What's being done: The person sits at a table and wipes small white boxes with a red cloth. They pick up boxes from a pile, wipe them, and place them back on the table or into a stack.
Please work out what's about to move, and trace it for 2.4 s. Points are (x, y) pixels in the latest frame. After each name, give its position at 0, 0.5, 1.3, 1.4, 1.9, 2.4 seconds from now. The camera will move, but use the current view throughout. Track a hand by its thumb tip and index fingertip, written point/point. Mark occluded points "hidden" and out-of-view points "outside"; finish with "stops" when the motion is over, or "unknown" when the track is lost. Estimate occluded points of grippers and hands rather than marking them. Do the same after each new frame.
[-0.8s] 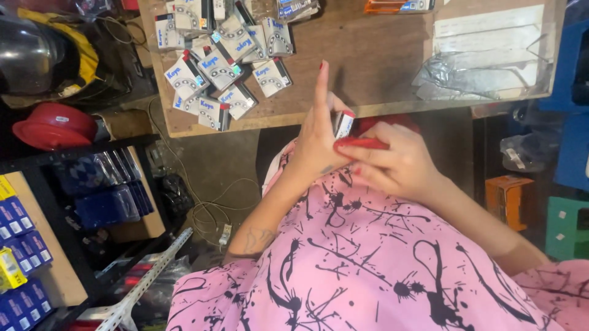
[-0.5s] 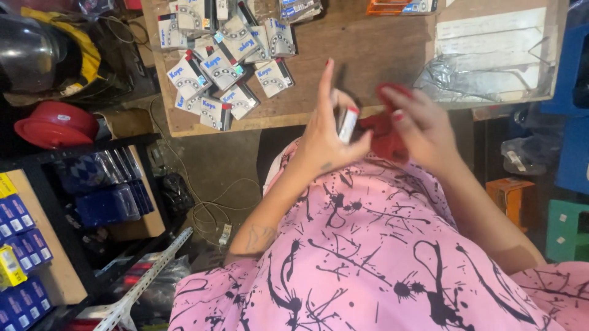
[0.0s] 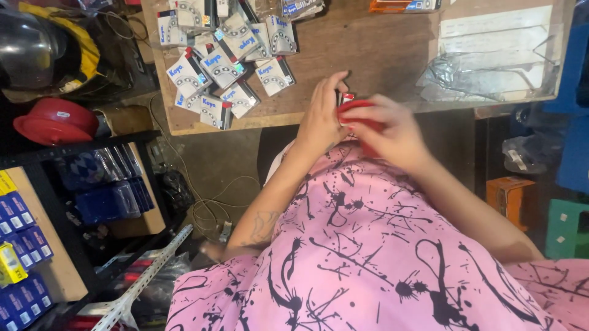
small white bearing box: (345, 109) (345, 104) (344, 107) (347, 106) (338, 100) (339, 119)
red cloth: (363, 122) (371, 119) (363, 100) (368, 121) (391, 113) (358, 112)
left hand: (360, 124)/(344, 71) (359, 125)/(350, 83) (354, 122)/(350, 85) (351, 125)/(352, 87) (361, 127)/(347, 82) (369, 159)/(359, 93)
right hand: (353, 126)/(347, 116) (367, 100)/(364, 93) (353, 94)/(354, 93) (357, 116)/(358, 115) (394, 79)/(392, 73) (359, 128)/(349, 122)

